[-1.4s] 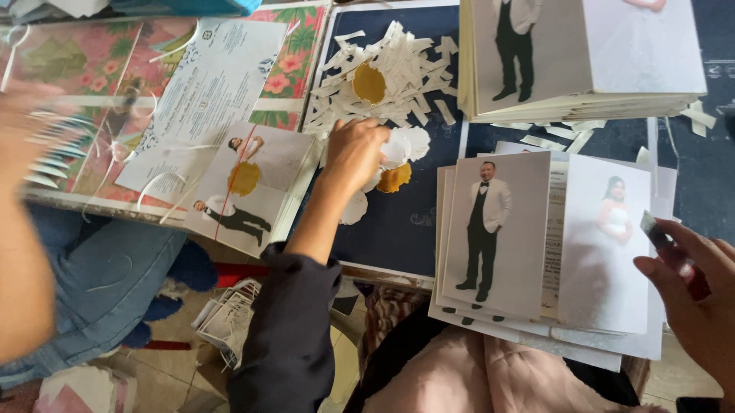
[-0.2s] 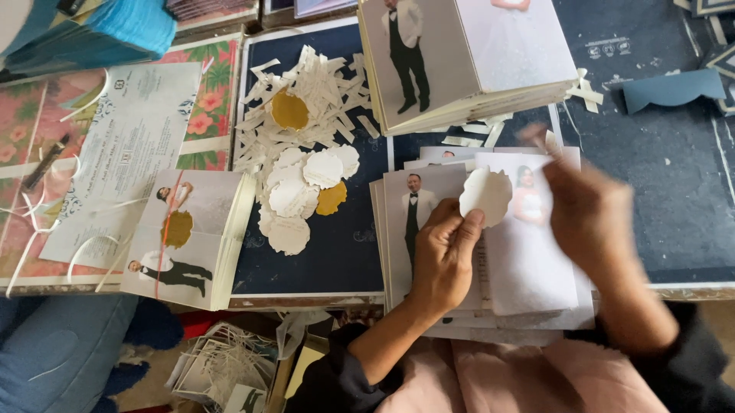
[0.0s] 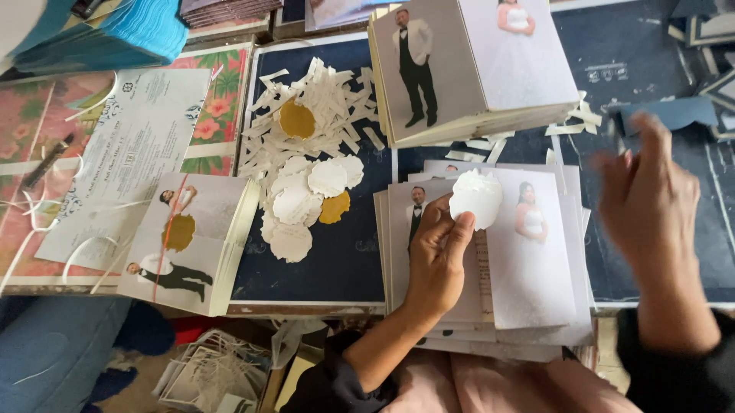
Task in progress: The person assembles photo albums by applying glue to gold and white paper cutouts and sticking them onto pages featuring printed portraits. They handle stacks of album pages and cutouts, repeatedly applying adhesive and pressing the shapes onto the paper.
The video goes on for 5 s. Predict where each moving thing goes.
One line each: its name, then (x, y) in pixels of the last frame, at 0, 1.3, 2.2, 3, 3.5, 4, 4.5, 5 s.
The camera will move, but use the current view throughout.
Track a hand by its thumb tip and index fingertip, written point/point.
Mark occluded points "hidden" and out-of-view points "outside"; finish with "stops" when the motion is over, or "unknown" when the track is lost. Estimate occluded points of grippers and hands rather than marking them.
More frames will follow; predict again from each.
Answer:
red utility knife: hidden (517, 244) (621, 154) (623, 273) (619, 290) (498, 261) (464, 243) (464, 238)
folded wedding portrait card: (473, 57) (473, 57) (473, 57) (508, 214) (488, 243) (479, 245) stops
gold and white scalloped cutout: (475, 200) (476, 250) (474, 253) hidden hidden hidden hidden hidden
gold and white scalloped cutout: (327, 178) (327, 178) (327, 178) (327, 178) (319, 171) (401, 210) (434, 218) (440, 214)
left hand: (465, 219)/(484, 223) (464, 249)/(455, 258) (464, 256)/(432, 265) (329, 184)/(314, 146) (313, 167)/(301, 166) (412, 228)/(409, 204) (438, 247)/(443, 207) (431, 233)/(449, 213)
right hand: (608, 153)/(634, 125) (498, 249)/(491, 234) (583, 134)/(599, 153) (533, 300)/(545, 290) (572, 299)/(602, 278) (502, 281)/(495, 232) (462, 257)/(465, 199) (576, 182)/(579, 132)

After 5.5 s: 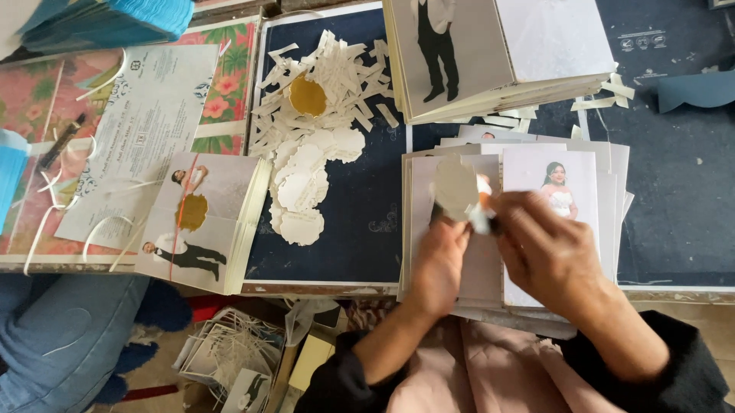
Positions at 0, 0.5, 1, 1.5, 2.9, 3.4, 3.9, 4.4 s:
red utility knife: (489, 220) (604, 206) (567, 204) (547, 206) (659, 238) (620, 249) (574, 239) (522, 229)
folded wedding portrait card: (502, 227) (502, 227) (499, 231) (497, 233) (512, 260) hidden hidden hidden
folded wedding portrait card: (505, 46) (505, 46) (505, 46) (505, 46) (546, 132) (512, 233) stops
gold and white scalloped cutout: (457, 187) (556, 210) (510, 225) (499, 226) (512, 231) hidden hidden hidden
gold and white scalloped cutout: hidden (340, 156) (347, 153) (347, 153) (342, 148) (385, 179) (512, 217) (521, 192)
left hand: (449, 225)/(469, 193) (373, 184)/(319, 161) (490, 215)/(477, 225) (490, 220)/(470, 231) (330, 172)/(326, 125) (397, 190)/(389, 169) (492, 224)/(507, 213) (510, 216)/(520, 184)
right hand: (505, 223)/(486, 201) (565, 203)/(577, 199) (527, 212)/(538, 203) (519, 213)/(520, 205) (634, 255)/(617, 253) (613, 273)/(611, 234) (584, 193)/(560, 156) (550, 218)/(533, 205)

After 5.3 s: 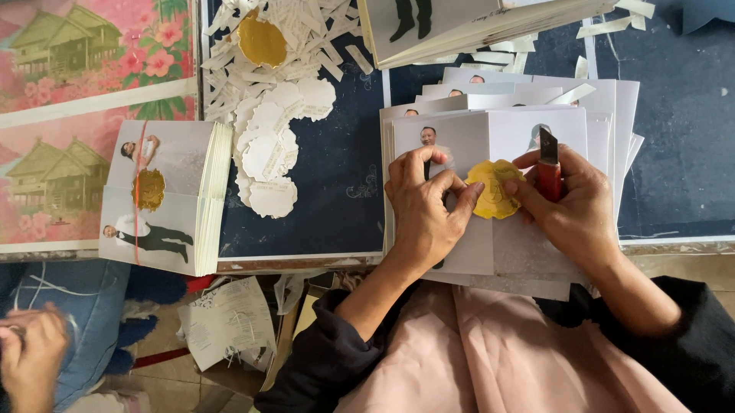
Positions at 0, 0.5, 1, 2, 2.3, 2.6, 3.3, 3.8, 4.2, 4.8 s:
red utility knife: (549, 168) (539, 163) (544, 162) (658, 215) (659, 229) (589, 198) hidden hidden (530, 173) (474, 169)
folded wedding portrait card: (488, 16) (488, 16) (488, 16) (517, 152) (514, 169) (507, 173) (502, 177) (499, 173) (488, 194) (488, 194)
gold and white scalloped cutout: hidden hidden hidden (268, 156) (268, 156) (278, 143) (292, 121) (337, 106) (461, 148) (461, 176)
left hand: (481, 184)/(460, 195) (480, 187)/(455, 203) (497, 226)/(484, 173) (289, 199)/(260, 200) (287, 174)/(249, 159) (294, 164)/(267, 131) (282, 127)/(278, 133) (334, 124)/(324, 127) (452, 167)/(453, 182) (447, 171)/(460, 193)
right hand: (508, 180)/(520, 168) (504, 181)/(515, 168) (519, 170)/(533, 150) (612, 277)/(609, 221) (589, 241)/(643, 198) (536, 236)/(569, 159) (503, 226)/(498, 185) (503, 234)/(500, 199) (530, 193)/(514, 147) (482, 189)/(463, 141)

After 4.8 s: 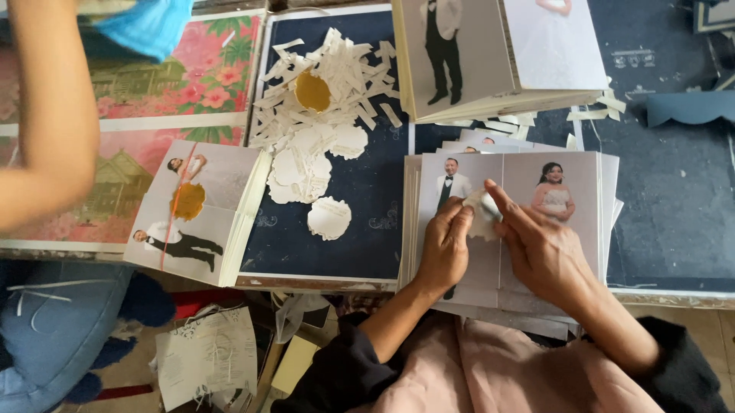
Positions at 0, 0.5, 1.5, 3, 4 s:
red utility knife: (491, 209) (512, 208) (548, 206) hidden (530, 218)
folded wedding portrait card: (511, 50) (511, 50) (511, 50) (525, 196) (498, 223)
gold and white scalloped cutout: (480, 213) (488, 205) (507, 218) hidden hidden
gold and white scalloped cutout: hidden hidden hidden (329, 213) (497, 201)
left hand: (469, 207)/(478, 228) (470, 209)/(483, 217) (495, 212)/(482, 221) (347, 221)/(310, 201) (487, 206)/(483, 223)
right hand: (497, 226)/(483, 185) (593, 156)/(582, 151) (521, 213)/(531, 205) (600, 277)/(610, 298) (539, 238)/(528, 194)

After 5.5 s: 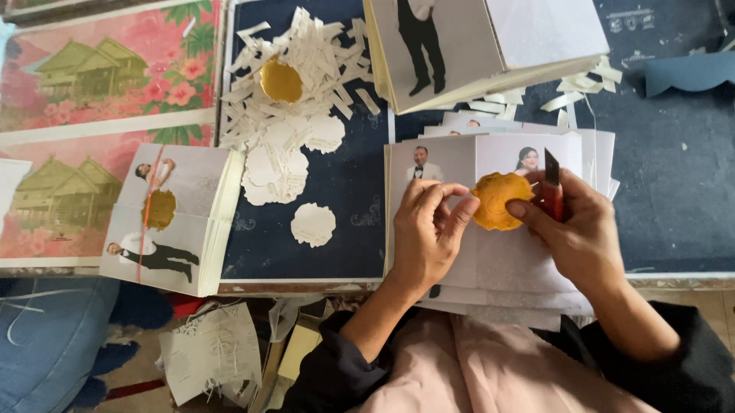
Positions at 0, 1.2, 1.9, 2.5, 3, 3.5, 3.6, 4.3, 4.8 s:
red utility knife: (552, 188) (571, 207) (535, 210) (531, 216) (638, 13) (680, 44) (656, 170) (475, 235) (493, 233)
folded wedding portrait card: (477, 213) (481, 231) (482, 226) (482, 230) (482, 232) (481, 237) (485, 257) hidden hidden
folded wedding portrait card: (496, 40) (496, 40) (496, 40) (496, 40) (504, 1) (510, 12) (495, 115) (478, 240) (478, 236)
gold and white scalloped cutout: (501, 201) (529, 200) (482, 224) (483, 227) (483, 231) (482, 237) (481, 230) hidden hidden
gold and white scalloped cutout: (312, 224) (312, 224) (312, 224) (312, 224) (312, 224) (312, 224) (312, 224) (312, 224) (335, 198)
left hand: (470, 203)/(467, 195) (489, 228)/(475, 203) (469, 220)/(450, 237) (471, 229)/(453, 223) (470, 236)/(461, 214) (457, 224)/(459, 216) (414, 241)/(411, 220) (397, 233)/(388, 205) (335, 216)/(322, 201)
right hand: (513, 205)/(524, 189) (546, 204)/(549, 198) (495, 220)/(507, 202) (507, 212)/(515, 196) (588, 41)/(642, 43) (625, 79)/(635, 74) (610, 189)/(615, 170) (472, 265)/(472, 213) (476, 258)/(474, 210)

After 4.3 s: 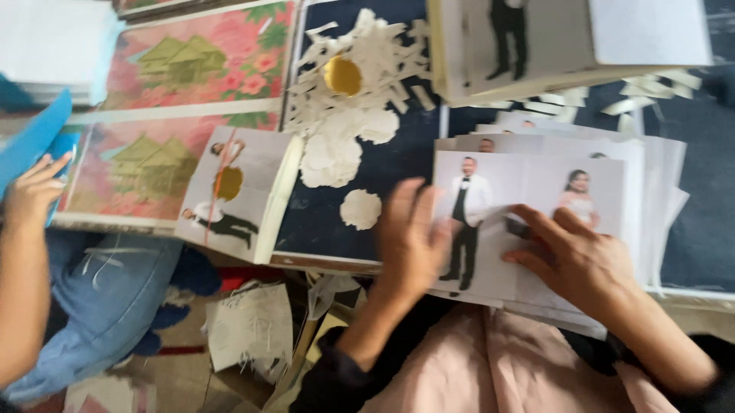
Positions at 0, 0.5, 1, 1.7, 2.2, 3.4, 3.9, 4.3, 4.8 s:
red utility knife: (520, 227) (538, 227) (523, 201) (529, 205) (533, 207) (581, 210) (613, 242) (639, 268) (673, 303)
folded wedding portrait card: (523, 229) (523, 227) (528, 225) (528, 225) (528, 225) (521, 230) (532, 234) (530, 245) hidden
folded wedding portrait card: (586, 34) (586, 34) (586, 34) (586, 34) (586, 34) (586, 34) (586, 19) (583, 104) (550, 229)
gold and white scalloped cutout: (361, 209) (386, 180) (504, 179) (506, 191) (524, 187) (524, 226) (533, 226) (524, 231) hidden
gold and white scalloped cutout: (378, 125) (378, 125) (378, 125) (378, 125) (378, 125) (378, 125) (378, 125) (375, 123) (398, 176)
left hand: (442, 216)/(436, 190) (386, 195)/(375, 182) (504, 186)/(521, 206) (497, 208)/(517, 208) (519, 213)/(519, 172) (514, 220)/(492, 231) (522, 223)/(506, 202) (414, 145)/(403, 134) (404, 182)/(393, 160)
right hand: (514, 256)/(519, 206) (518, 250)/(521, 203) (530, 214)/(526, 167) (568, 183)/(561, 175) (529, 215)/(527, 190) (540, 225)/(543, 210) (657, 35)/(707, 19) (683, 181)/(689, 190) (622, 308)/(666, 284)

